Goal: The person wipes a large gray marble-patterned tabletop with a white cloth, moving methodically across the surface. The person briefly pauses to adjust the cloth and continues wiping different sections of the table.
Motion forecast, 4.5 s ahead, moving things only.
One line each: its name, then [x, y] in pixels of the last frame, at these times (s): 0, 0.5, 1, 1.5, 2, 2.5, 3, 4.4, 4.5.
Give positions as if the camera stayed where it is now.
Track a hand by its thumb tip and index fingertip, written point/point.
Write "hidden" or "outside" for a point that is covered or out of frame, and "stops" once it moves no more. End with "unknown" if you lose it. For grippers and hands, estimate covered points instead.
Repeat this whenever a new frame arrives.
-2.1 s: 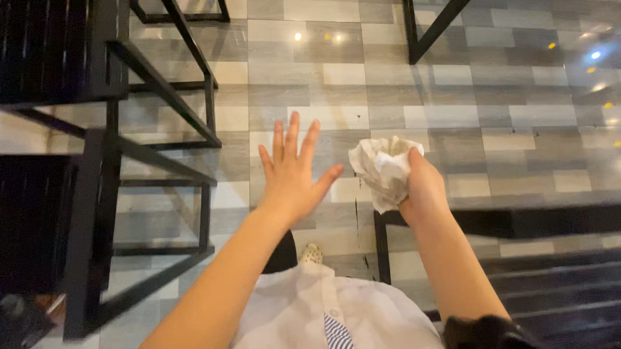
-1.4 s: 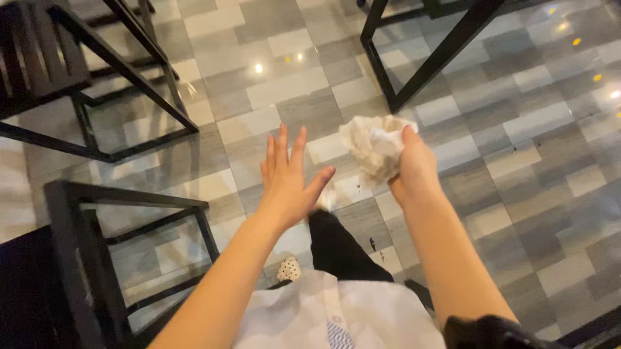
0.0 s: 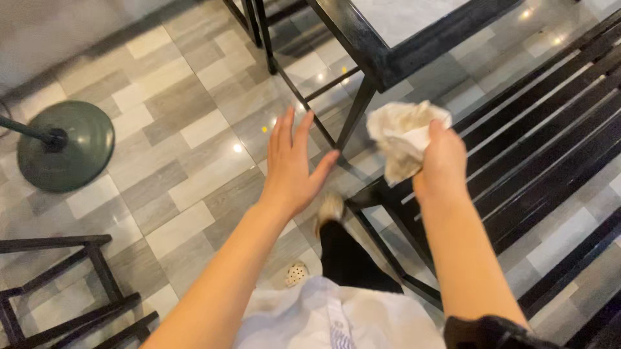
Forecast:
white cloth: [405, 138] [423, 32] outside [401, 34] outside [446, 2] outside outside outside
left hand: [336, 158]/[309, 115] [378, 32]/outside outside outside outside outside outside outside outside
right hand: [441, 115]/[425, 109] [379, 53]/[391, 17] outside [368, 56]/[368, 31] outside [439, 37]/[418, 11] outside outside outside

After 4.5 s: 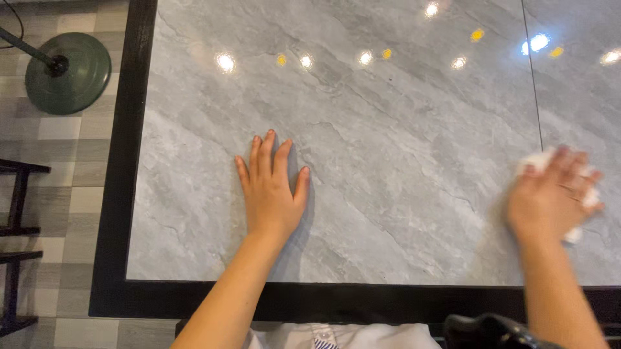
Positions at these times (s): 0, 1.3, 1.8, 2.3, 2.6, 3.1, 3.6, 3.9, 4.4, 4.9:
white cloth: [558, 191] [537, 272] [302, 231] [529, 251] outside [513, 192] outside outside [492, 176] outside
left hand: [306, 171]/[288, 143] [291, 178]/[289, 148] [288, 170]/[289, 144] [387, 188]/[377, 149] [451, 196]/[442, 155] [445, 175]/[438, 148] [443, 173]/[437, 145] [447, 171]/[439, 146] [444, 165]/[435, 145] [438, 165]/[429, 148]
right hand: [529, 165]/[568, 145] [512, 238]/[560, 225] [263, 250]/[275, 207] [486, 242]/[510, 206] outside [469, 195]/[501, 152] [592, 170]/outside outside [457, 181]/[475, 139] outside

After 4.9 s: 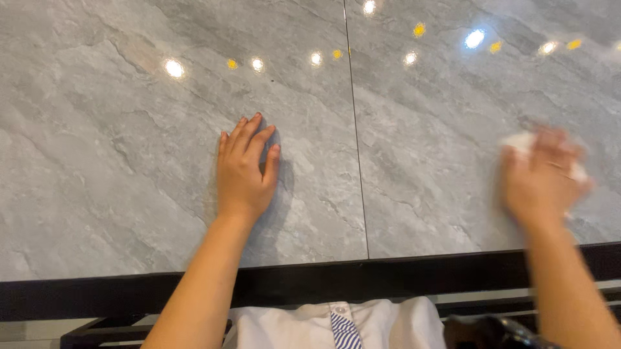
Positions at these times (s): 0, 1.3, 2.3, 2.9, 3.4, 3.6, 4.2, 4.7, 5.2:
white cloth: [544, 165] [515, 146] [349, 134] outside [409, 160] [539, 153] [515, 144] [474, 184] [618, 203]
left hand: [276, 146]/[272, 131] [279, 152]/[263, 135] [339, 147]/[315, 136] [339, 156]/[320, 150] [338, 157]/[320, 148] [337, 158]/[319, 151] [339, 155]/[320, 148] [343, 153]/[325, 145] [344, 158]/[325, 148]
right hand: [511, 147]/[551, 124] [479, 138]/[504, 105] [323, 159]/[314, 117] [608, 128]/outside [376, 180]/[372, 136] [504, 157]/[517, 120] [478, 139]/[510, 104] [442, 196]/[447, 158] [583, 183]/outside

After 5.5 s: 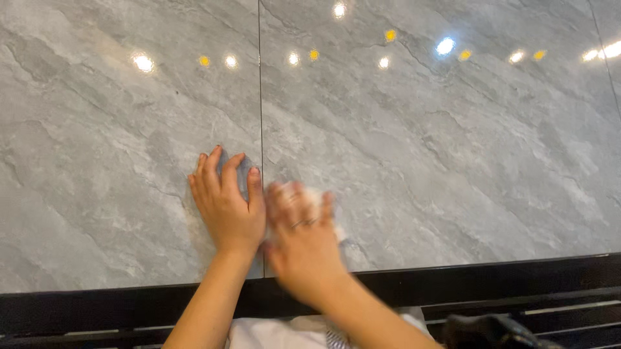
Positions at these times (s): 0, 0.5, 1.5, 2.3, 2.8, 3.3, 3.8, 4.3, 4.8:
white cloth: [305, 215] [560, 225] [568, 143] [507, 148] outside [512, 152] [616, 199] [564, 126] [571, 208]
left hand: [256, 170]/[241, 156] [293, 167]/[270, 148] [407, 178]/[391, 156] [463, 161]/[444, 137] stops
right hand: [273, 241]/[273, 199] [527, 216]/[555, 185] [541, 145]/[558, 117] [479, 153]/[493, 115] outside [482, 155]/[499, 117] [570, 198]/[586, 161] [532, 121]/[558, 90] [536, 216]/[546, 176]

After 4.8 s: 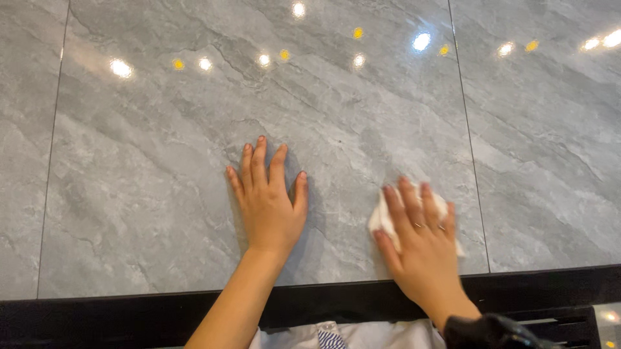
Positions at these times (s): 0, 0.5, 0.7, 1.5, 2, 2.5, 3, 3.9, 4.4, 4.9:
white cloth: [414, 222] [520, 160] [490, 124] [441, 209] [400, 109] [317, 205] [379, 156] [289, 227] [263, 108] [231, 214]
left hand: [303, 176]/[282, 149] [306, 175]/[284, 150] [307, 174]/[284, 150] [303, 176]/[283, 152] [297, 178]/[281, 153] [280, 186]/[266, 155] [271, 197]/[258, 165] [176, 175]/[175, 162] [172, 172]/[168, 155] [167, 173]/[163, 153]
right hand: [380, 231]/[393, 186] [486, 151]/[514, 122] [453, 111]/[485, 84] [402, 219]/[412, 175] [361, 106]/[387, 70] [290, 237]/[278, 190] [347, 165]/[360, 124] [263, 261]/[249, 214] [233, 119]/[247, 76] [199, 249]/[194, 200]

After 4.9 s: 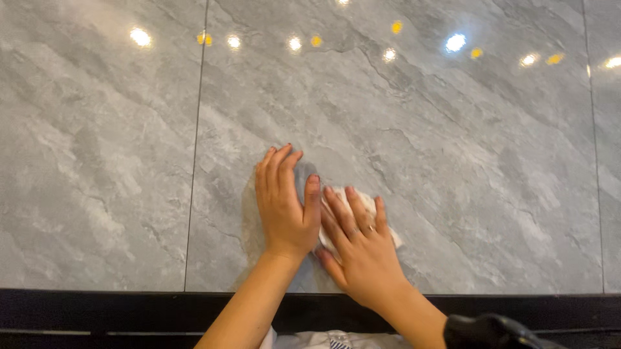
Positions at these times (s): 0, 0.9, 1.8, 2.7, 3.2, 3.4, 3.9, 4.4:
white cloth: [358, 220] [342, 117] [356, 172] [347, 228] [287, 104] [262, 127] [288, 246] [266, 123]
left hand: [315, 177]/[299, 154] [246, 178]/[237, 149] [205, 176]/[203, 154] [200, 172]/[178, 148] [196, 163]/[176, 145] [200, 162]/[178, 144] [200, 200]/[186, 166] [137, 177]/[125, 143]
right hand: [322, 250]/[322, 203] [306, 120]/[329, 79] [320, 179]/[335, 136] [313, 255]/[303, 209] [256, 117]/[265, 70] [229, 143]/[233, 94] [253, 256]/[264, 209] [230, 115]/[262, 81]

